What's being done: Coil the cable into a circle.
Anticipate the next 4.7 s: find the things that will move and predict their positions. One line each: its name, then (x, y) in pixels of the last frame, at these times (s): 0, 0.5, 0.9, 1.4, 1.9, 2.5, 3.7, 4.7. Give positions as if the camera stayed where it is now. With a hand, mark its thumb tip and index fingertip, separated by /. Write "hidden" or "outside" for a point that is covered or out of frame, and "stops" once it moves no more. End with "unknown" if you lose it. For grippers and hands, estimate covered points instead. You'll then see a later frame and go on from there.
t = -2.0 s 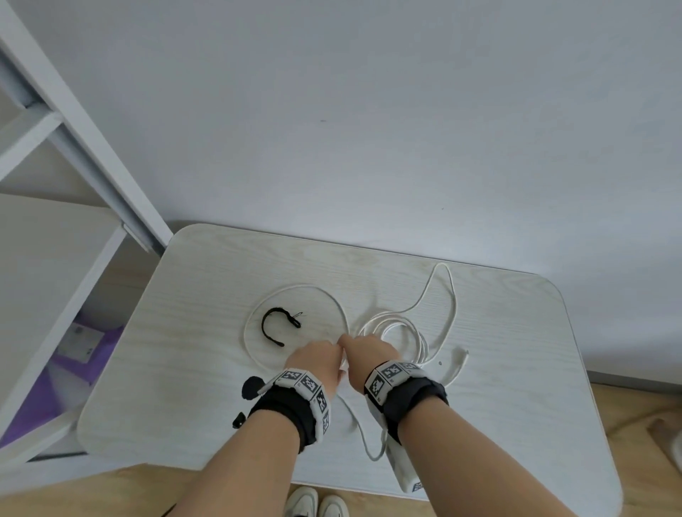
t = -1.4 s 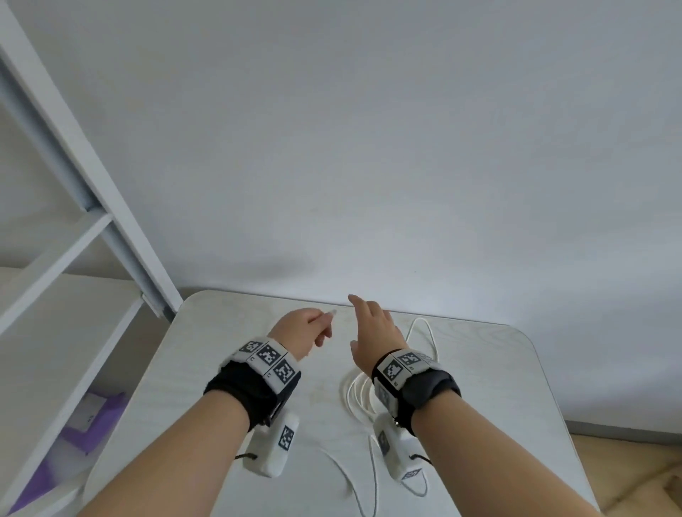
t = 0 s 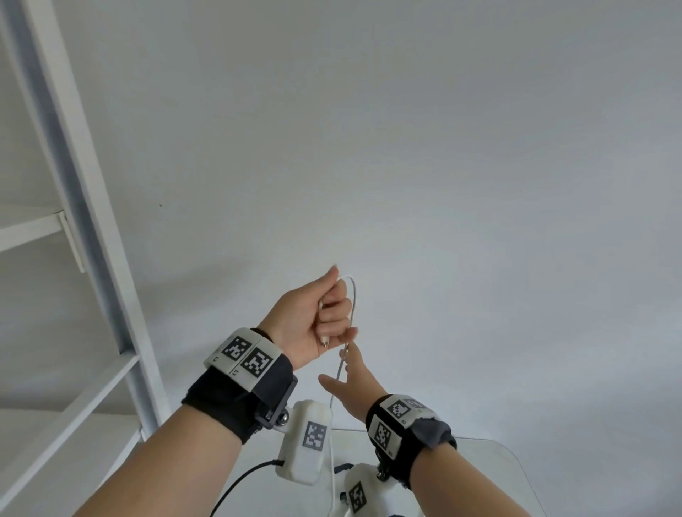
white cable: (352, 314) (314, 320) (301, 334) (327, 306) (276, 297) (292, 326) (284, 299) (313, 291)
left hand: (338, 265)/(328, 300) (293, 261)/(312, 255) (312, 305)/(331, 305) (302, 300)/(301, 320) (257, 278)/(254, 299) (301, 289)/(313, 309) (266, 276)/(261, 306) (325, 278)/(330, 295)
right hand: (318, 375)/(343, 336) (338, 370)/(344, 378) (332, 328)/(327, 332) (352, 328)/(372, 341) (409, 310)/(406, 329) (325, 363)/(332, 384) (414, 297)/(405, 316) (325, 320)/(324, 337)

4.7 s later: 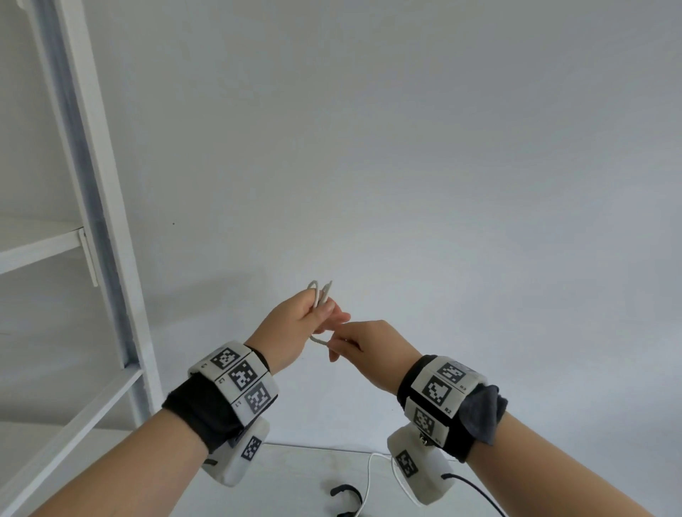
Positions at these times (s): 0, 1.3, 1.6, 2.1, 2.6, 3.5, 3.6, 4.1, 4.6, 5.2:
white cable: (319, 309) (290, 340) (270, 326) (261, 328) (295, 357) (302, 365) (282, 334) (266, 331) (292, 350) (323, 384)
left hand: (330, 298)/(335, 314) (272, 309)/(268, 333) (243, 298)/(242, 317) (247, 302)/(253, 318) (303, 333)/(312, 345) (285, 318)/(281, 350) (249, 291)/(253, 321) (247, 304)/(256, 318) (300, 331)/(307, 343) (319, 351)/(323, 380)
right hand: (330, 338)/(328, 354) (393, 370)/(399, 382) (404, 391)/(406, 403) (382, 390)/(376, 402) (324, 393)/(316, 406) (357, 373)/(361, 386) (373, 377)/(377, 394) (363, 391)/(355, 412) (329, 393)/(318, 405) (336, 350)/(339, 363)

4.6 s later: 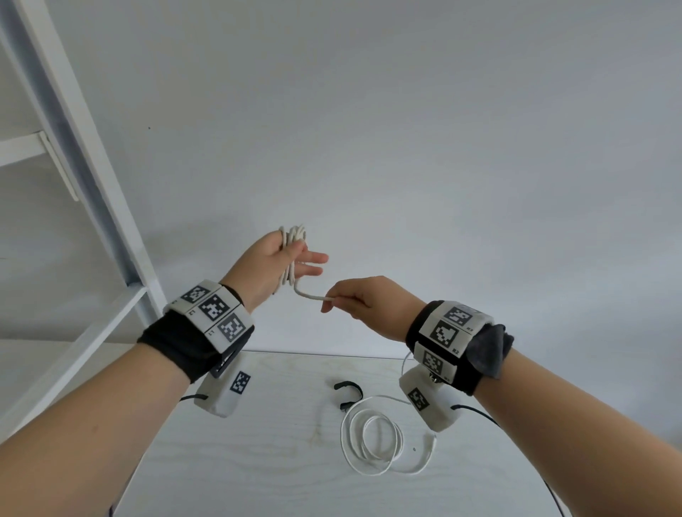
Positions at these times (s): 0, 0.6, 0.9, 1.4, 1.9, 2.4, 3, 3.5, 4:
white cable: (293, 256) (327, 287) (324, 289) (250, 217) (239, 224) (277, 251) (306, 287) (320, 291) (324, 292)
left hand: (300, 237)/(308, 249) (321, 255)/(326, 283) (320, 249)/(316, 276) (202, 178)/(213, 198) (227, 201)/(234, 211) (280, 235)/(289, 243) (308, 272)/(318, 283) (316, 273)/(326, 283) (312, 264)/(317, 281)
right hand: (333, 295)/(323, 308) (339, 254)/(343, 267) (347, 259)/(364, 278) (380, 298)/(379, 317) (361, 316)/(354, 334) (325, 310)/(321, 326) (336, 270)/(328, 289) (356, 249)/(346, 266) (364, 249)/(362, 270)

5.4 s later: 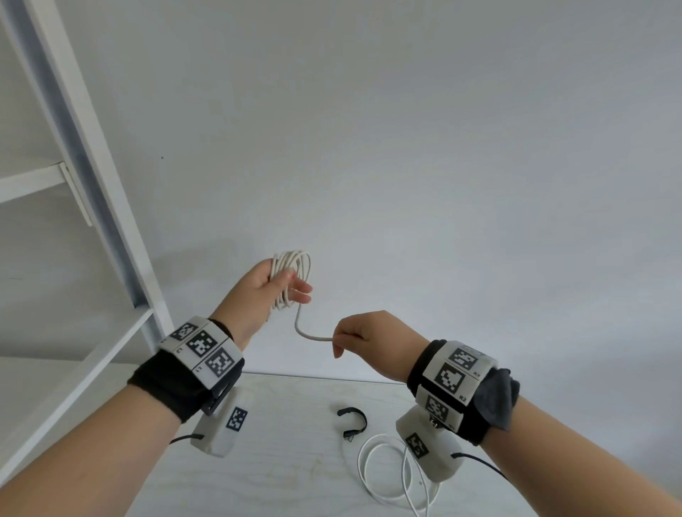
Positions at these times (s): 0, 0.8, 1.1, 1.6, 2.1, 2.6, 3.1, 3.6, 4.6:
white cable: (291, 278) (319, 308) (326, 310) (262, 254) (283, 283) (242, 262) (264, 283) (301, 311) (325, 339)
left hand: (288, 267)/(300, 270) (313, 293)/(325, 309) (313, 283)/(319, 306) (232, 225)/(240, 239) (253, 243)/(266, 269) (199, 227)/(207, 249) (252, 255)/(264, 264) (305, 289)/(310, 295) (319, 300)/(312, 325)
right hand: (337, 335)/(337, 356) (351, 276)/(349, 297) (351, 278)/(357, 298) (398, 322)/(399, 340) (404, 293)/(401, 313) (413, 335)/(413, 359) (347, 371)/(365, 399) (289, 398)/(315, 430) (354, 291)/(356, 322)

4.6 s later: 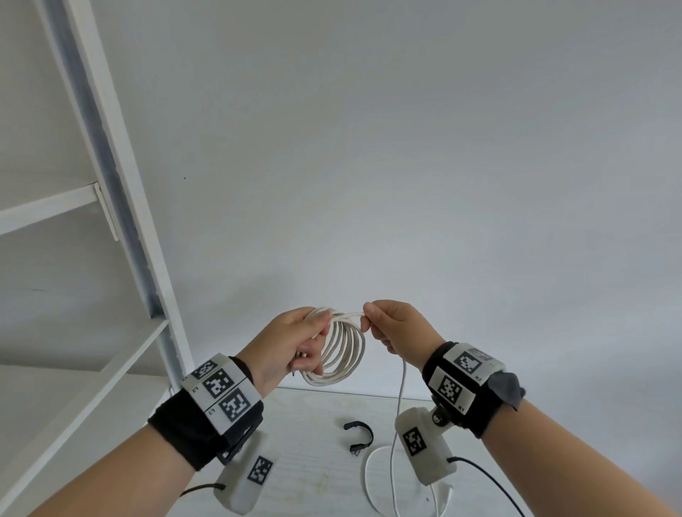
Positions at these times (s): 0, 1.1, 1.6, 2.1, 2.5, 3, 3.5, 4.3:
white cable: (337, 348) (303, 295) (328, 346) (339, 371) (306, 317) (285, 284) (306, 303) (350, 363)
left hand: (333, 311)/(326, 334) (302, 278)/(311, 276) (336, 322)/(347, 328) (350, 323)/(337, 352) (282, 262)/(285, 294) (273, 267)/(277, 270) (315, 295)/(322, 289) (361, 330)/(354, 344)
right hand: (363, 303)/(366, 332) (342, 368)/(345, 394) (337, 334)/(342, 359) (336, 332)/(372, 334) (390, 323)/(403, 348) (383, 351)/(378, 370) (346, 348)/(348, 369) (351, 327)/(380, 320)

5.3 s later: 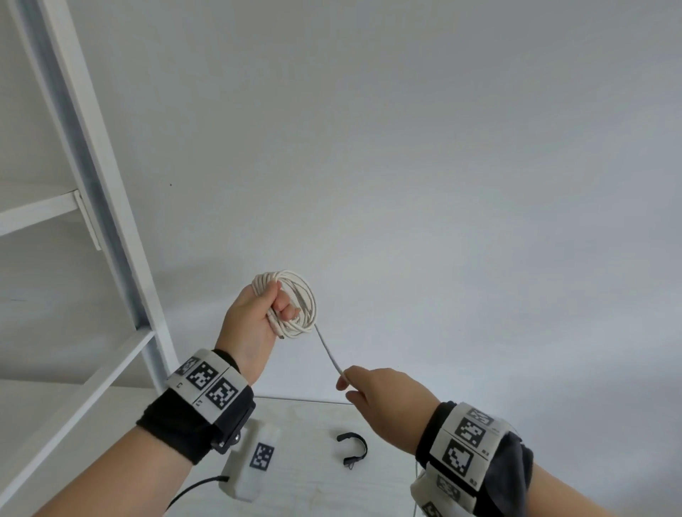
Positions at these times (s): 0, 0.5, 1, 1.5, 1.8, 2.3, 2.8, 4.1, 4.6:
white cable: (289, 304) (321, 321) (338, 383) (330, 385) (310, 337) (290, 319) (301, 331) (339, 394) (339, 381)
left hand: (275, 284)/(277, 292) (323, 320)/(323, 330) (337, 350)/(340, 373) (328, 333)/(322, 367) (277, 289)/(297, 313) (277, 297)/(284, 307) (308, 314)/(314, 324) (351, 308)/(360, 359) (352, 291)/(351, 321)
right hand: (347, 385)/(337, 380) (314, 382)/(333, 393) (318, 377)/(356, 359) (365, 340)/(390, 346) (378, 349)/(380, 371) (354, 397)/(331, 380) (315, 404)/(318, 401) (337, 345)/(343, 342) (346, 341)/(344, 335)

